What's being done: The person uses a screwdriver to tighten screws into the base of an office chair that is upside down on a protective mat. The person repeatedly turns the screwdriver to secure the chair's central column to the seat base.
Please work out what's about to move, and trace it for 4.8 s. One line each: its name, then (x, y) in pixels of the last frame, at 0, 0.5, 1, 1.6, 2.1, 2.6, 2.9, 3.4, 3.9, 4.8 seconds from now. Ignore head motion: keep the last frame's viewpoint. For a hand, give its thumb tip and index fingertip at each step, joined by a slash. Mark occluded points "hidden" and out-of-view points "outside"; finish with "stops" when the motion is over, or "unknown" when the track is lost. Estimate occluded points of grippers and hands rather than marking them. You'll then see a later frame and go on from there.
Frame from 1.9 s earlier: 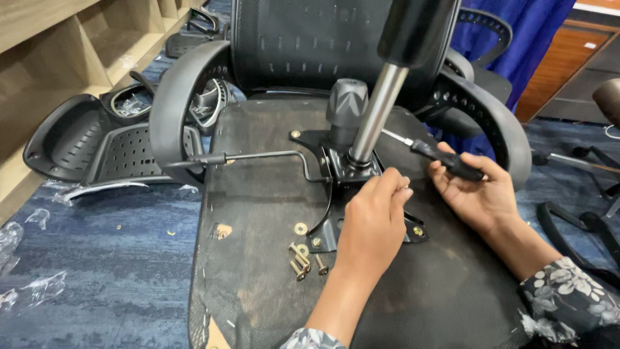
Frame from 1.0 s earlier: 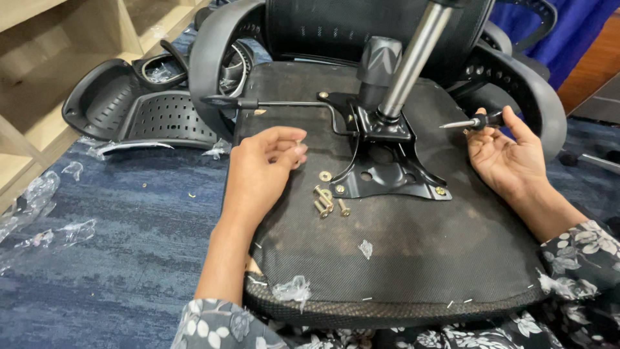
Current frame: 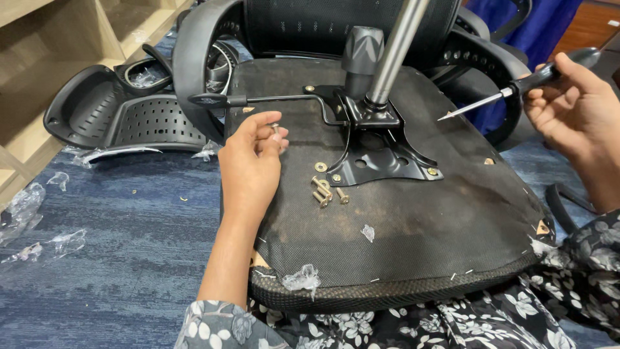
black-handled screwdriver: (523, 85) (526, 128) (535, 135) (585, 95) (597, 96) (593, 84) (579, 83) (564, 78) (554, 73) (551, 68)
brass screw: (276, 129) (431, 147) (497, 143) (479, 149) (484, 152) (485, 153) (483, 153) (481, 154) (479, 153) (484, 151)
left hand: (278, 133)/(279, 114) (436, 155)/(441, 140) (503, 151)/(493, 137) (474, 151)/(484, 139) (479, 153)/(483, 141) (479, 154)/(483, 148) (478, 154)/(483, 148) (480, 147)/(485, 144) (476, 151)/(485, 144) (486, 153)/(481, 147)
right hand: (567, 58)/(553, 70) (572, 108)/(550, 122) (575, 116)/(550, 127) (616, 78)/(608, 79) outside (618, 61)/outside (603, 61)/(599, 48) (586, 61)/outside (576, 60)/(614, 13) (590, 32)/(604, 9)

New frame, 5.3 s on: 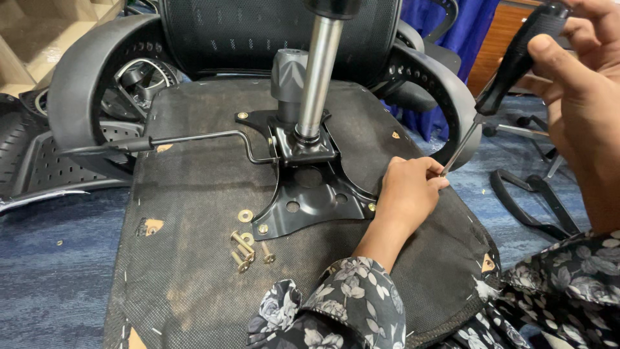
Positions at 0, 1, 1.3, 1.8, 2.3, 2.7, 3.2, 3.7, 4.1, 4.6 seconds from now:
black-handled screwdriver: (502, 83) (498, 84) (502, 86) (507, 87) (508, 88) (512, 90) (515, 90) (507, 88) (504, 88) (511, 88)
right hand: (537, 50)/(558, 19) (533, 51)/(547, 15) (542, 53)/(553, 17) (545, 55)/(558, 22) (569, 50)/(569, 9) (556, 52)/(550, 41) (561, 54)/(558, 47) (559, 53)/(564, 22) (555, 52)/(557, 6) (550, 54)/(561, 8)

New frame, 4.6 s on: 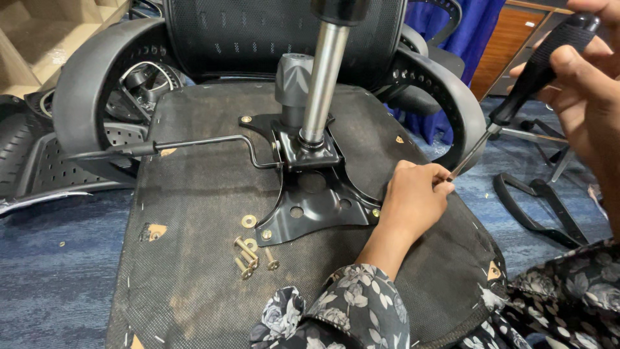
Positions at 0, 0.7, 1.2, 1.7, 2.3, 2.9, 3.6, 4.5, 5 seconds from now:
black-handled screwdriver: (518, 95) (514, 102) (520, 100) (515, 98) (517, 100) (516, 99) (422, 119) (503, 83) (508, 91)
right hand: (559, 62)/(571, 15) (568, 61)/(567, 21) (547, 71)/(564, 37) (584, 42)/(565, 20) (554, 51)/(563, 31) (570, 43)/(562, 27) (556, 61)/(527, 23) (508, 86)/(493, 72) (513, 94)/(506, 78)

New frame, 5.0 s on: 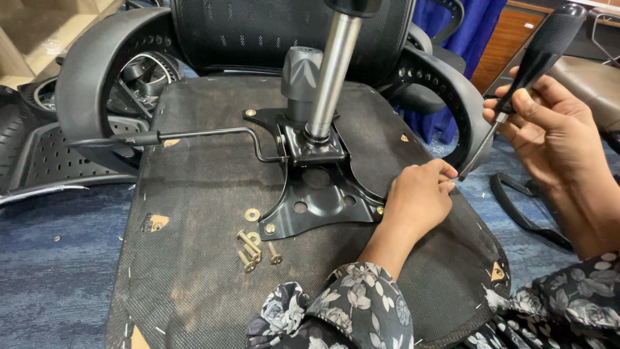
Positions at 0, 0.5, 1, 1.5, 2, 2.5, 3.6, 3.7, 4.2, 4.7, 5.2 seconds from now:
black-handled screwdriver: (517, 89) (516, 94) (518, 93) (522, 98) (522, 98) (520, 93) (522, 96) (523, 98) (525, 102) (529, 104) (522, 99)
left hand: (447, 185)/(451, 176) (449, 184)/(450, 176) (456, 184)/(450, 178) (456, 184)/(450, 181) (453, 181)/(454, 176) (457, 179)/(454, 176) (453, 180)/(448, 177) (454, 180)/(449, 176) (458, 178)/(455, 173) (459, 183)/(452, 172) (452, 180)/(452, 177)
right hand: (522, 92)/(515, 76) (513, 100)/(516, 85) (512, 105)/(502, 84) (521, 109)/(506, 94) (528, 103)/(501, 84) (500, 113)/(499, 98) (524, 113)/(499, 88) (529, 115)/(503, 90) (512, 121)/(508, 100) (518, 120)/(505, 106) (516, 115)/(500, 98)

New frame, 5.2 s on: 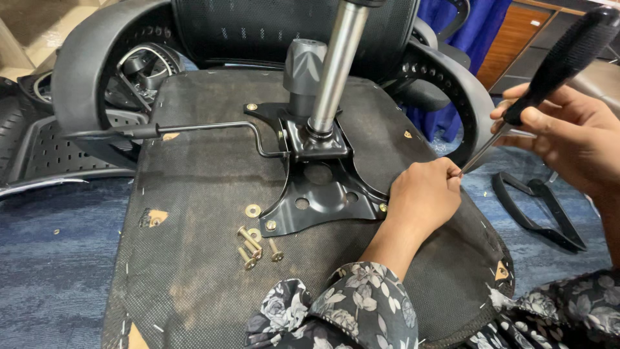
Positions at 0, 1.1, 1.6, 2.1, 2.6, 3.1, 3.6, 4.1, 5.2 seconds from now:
black-handled screwdriver: (533, 96) (541, 101) (534, 95) (521, 90) (521, 91) (548, 101) (533, 103) (522, 94) (526, 104)
right hand: (526, 113)/(509, 94) (520, 111)/(515, 108) (520, 114)/(514, 97) (515, 110)/(503, 90) (511, 112)/(507, 97) (521, 115)/(504, 105) (521, 123)/(507, 106) (516, 114)/(499, 93) (519, 128)/(507, 111)

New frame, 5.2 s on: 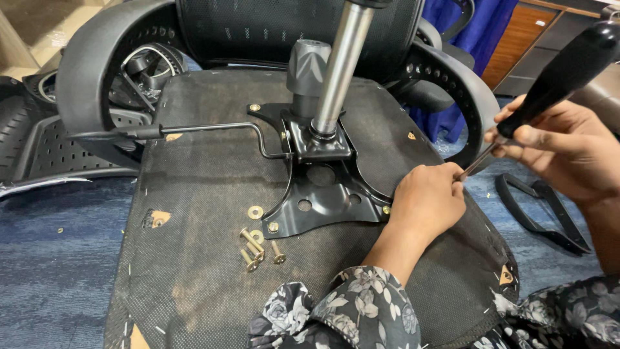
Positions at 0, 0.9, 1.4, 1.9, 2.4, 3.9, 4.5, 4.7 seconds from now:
black-handled screwdriver: (531, 107) (520, 95) (540, 101) (526, 98) (536, 96) (534, 101) (523, 97) (524, 98)
right hand: (523, 131)/(511, 113) (515, 123)/(501, 105) (523, 118)/(511, 95) (513, 119)/(504, 108) (537, 111)/(517, 84) (517, 114)/(517, 104) (523, 118)/(505, 89) (517, 120)/(507, 102)

